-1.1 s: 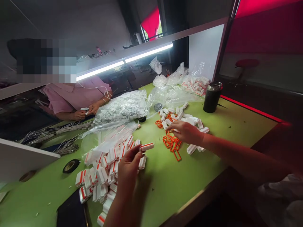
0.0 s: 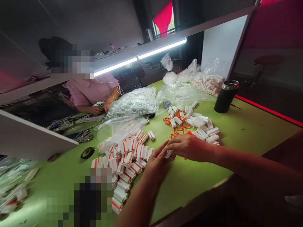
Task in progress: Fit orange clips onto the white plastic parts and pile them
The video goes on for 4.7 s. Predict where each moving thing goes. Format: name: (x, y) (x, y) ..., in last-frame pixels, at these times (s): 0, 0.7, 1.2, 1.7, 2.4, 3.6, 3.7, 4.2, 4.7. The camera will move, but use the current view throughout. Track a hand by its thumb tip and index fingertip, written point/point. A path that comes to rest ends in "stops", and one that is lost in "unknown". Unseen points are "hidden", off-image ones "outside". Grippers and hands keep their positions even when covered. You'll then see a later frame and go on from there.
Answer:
orange clip: hidden hidden hidden (175, 142) (173, 152) (169, 146) stops
left hand: (165, 148)/(167, 142) (163, 148)/(164, 145) (165, 149)/(167, 143) (167, 150)/(167, 142) (173, 156)/(170, 141) (168, 153)/(167, 144) (168, 153)/(167, 143) (167, 152)/(169, 144) (167, 151)/(169, 145)
right hand: (172, 151)/(168, 149) (189, 130)/(189, 132) (180, 134)/(180, 134) (174, 140)/(175, 140) (172, 144)/(174, 144) (173, 146)/(173, 144) stops

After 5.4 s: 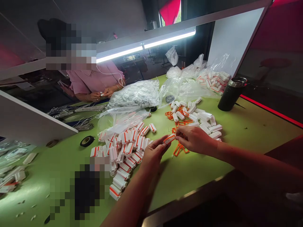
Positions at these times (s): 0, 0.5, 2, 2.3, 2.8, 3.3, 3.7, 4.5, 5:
white plastic part: (169, 139) (169, 140) (174, 150) (175, 148) (172, 142) (168, 138) (163, 134) hidden hidden
orange clip: (169, 139) (169, 140) hidden (175, 148) (172, 142) (168, 138) (163, 135) hidden hidden
left hand: (167, 144)/(167, 137) (168, 145)/(168, 138) (171, 154)/(168, 130) (170, 148)/(164, 128) (169, 145)/(168, 136) (168, 144)/(165, 136) (162, 140)/(160, 132) (141, 136)/(140, 128) (146, 136)/(142, 125)
right hand: (178, 138)/(178, 138) (178, 137)/(178, 138) (173, 146)/(172, 148) (174, 144)/(174, 145) (175, 140)/(174, 140) (174, 140)/(170, 134) (172, 137)/(168, 132) (160, 134)/(159, 131) (158, 129)/(155, 127)

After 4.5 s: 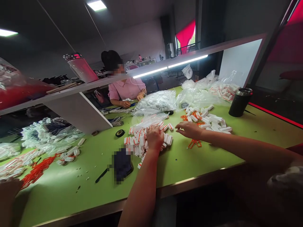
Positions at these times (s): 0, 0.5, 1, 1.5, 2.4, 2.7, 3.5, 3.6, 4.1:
white plastic part with orange clip: (170, 127) (172, 127) (177, 130) (180, 132) (180, 132) (182, 134) stops
left hand: (161, 131)/(160, 126) (166, 131)/(163, 123) (179, 131)/(177, 127) (177, 131)/(175, 128) (176, 133)/(175, 131) (179, 134)/(180, 133) (180, 137)/(178, 132) (180, 137)/(177, 132) (182, 136)/(180, 133)
right hand: (176, 131)/(176, 129) (174, 128)/(172, 127) (179, 132)/(177, 127) (184, 131)/(182, 132) (185, 132)/(181, 128) (186, 133)/(181, 130) (186, 137)/(178, 129) (186, 138)/(177, 130) (184, 134)/(179, 129)

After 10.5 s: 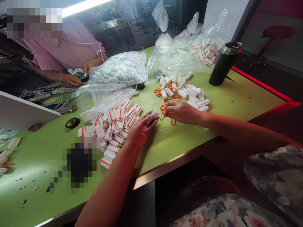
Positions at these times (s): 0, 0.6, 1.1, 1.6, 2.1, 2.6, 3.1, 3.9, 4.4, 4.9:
white plastic part: (152, 117) (158, 119) (143, 112) (148, 113) (156, 116) (160, 118) stops
orange clip: (163, 110) (160, 116) (144, 110) (148, 111) (157, 114) (160, 117) stops
left hand: (149, 116)/(152, 112) (157, 120)/(161, 114) (142, 117)/(143, 108) (144, 117)/(145, 110) (154, 121)/(155, 112) (158, 123)/(160, 114) (157, 122)/(157, 113) (156, 119)/(156, 112) stops
right hand: (166, 115)/(167, 116) (163, 116)/(162, 117) (161, 127)/(161, 127) (170, 105)/(169, 107) (165, 109)/(164, 108) (164, 114)/(165, 115) stops

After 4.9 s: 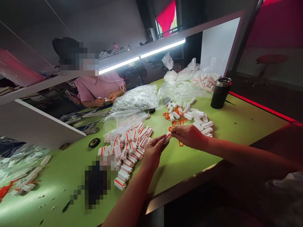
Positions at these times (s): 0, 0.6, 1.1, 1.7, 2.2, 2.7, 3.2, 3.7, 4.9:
white plastic part: (168, 137) (169, 137) (171, 141) (173, 144) (172, 142) (170, 141) (168, 139) (167, 139) (172, 146)
orange clip: (168, 136) (169, 136) (171, 139) (173, 143) (172, 142) (170, 141) (168, 139) (167, 139) (171, 146)
left hand: (165, 139)/(166, 135) (164, 139)/(165, 133) (165, 139)/(167, 135) (169, 140)/(170, 136) (171, 145)/(170, 136) (171, 144)/(169, 133) (171, 145)/(167, 130) (170, 144)/(166, 130) (170, 145)/(172, 137)
right hand: (173, 134)/(172, 135) (175, 136)/(175, 136) (175, 140)/(174, 141) (173, 141)/(174, 141) (170, 140)/(174, 140) (170, 140)/(172, 139) (173, 143)/(171, 139) (173, 144)/(172, 139) (172, 141)/(175, 144)

